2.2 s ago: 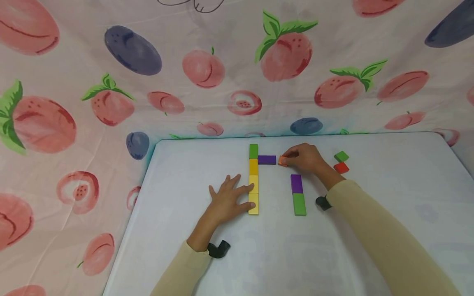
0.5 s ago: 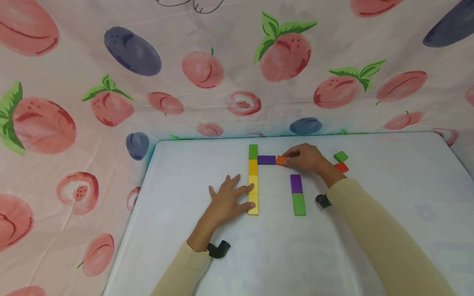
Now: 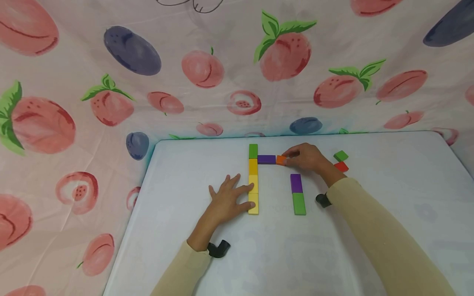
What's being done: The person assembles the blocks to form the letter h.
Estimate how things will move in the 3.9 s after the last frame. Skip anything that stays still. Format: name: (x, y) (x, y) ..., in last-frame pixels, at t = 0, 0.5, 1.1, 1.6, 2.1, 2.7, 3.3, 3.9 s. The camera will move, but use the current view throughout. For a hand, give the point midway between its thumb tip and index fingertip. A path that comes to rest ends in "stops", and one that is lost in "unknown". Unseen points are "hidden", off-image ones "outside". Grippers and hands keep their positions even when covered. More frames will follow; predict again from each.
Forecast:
right hand: (285, 159) (285, 159) (285, 159) (291, 152) (315, 142) (342, 145) (343, 152) (343, 153)

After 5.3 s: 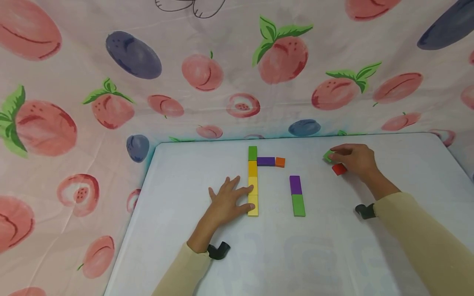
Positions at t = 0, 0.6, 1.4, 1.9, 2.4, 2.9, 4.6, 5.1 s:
small green square block: (329, 156) (317, 156) (302, 160) (295, 162) (290, 165) stops
right hand: (331, 153) (319, 153) (304, 157) (297, 159) stops

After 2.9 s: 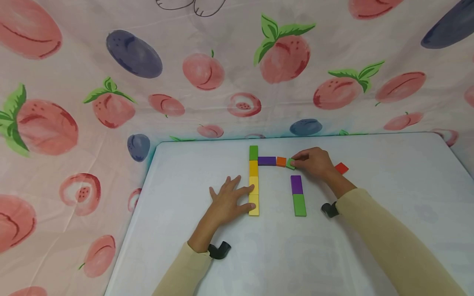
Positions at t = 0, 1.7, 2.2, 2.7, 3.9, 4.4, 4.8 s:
right hand: (293, 162) (292, 161) (295, 159) (306, 153) (341, 161) (341, 165) (341, 166)

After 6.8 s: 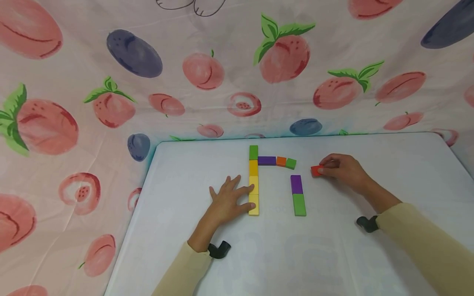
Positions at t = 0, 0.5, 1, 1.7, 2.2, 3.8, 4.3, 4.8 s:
small red square block: (317, 171) (304, 170) (296, 170) stops
right hand: (319, 168) (307, 167) (299, 167) (297, 169) stops

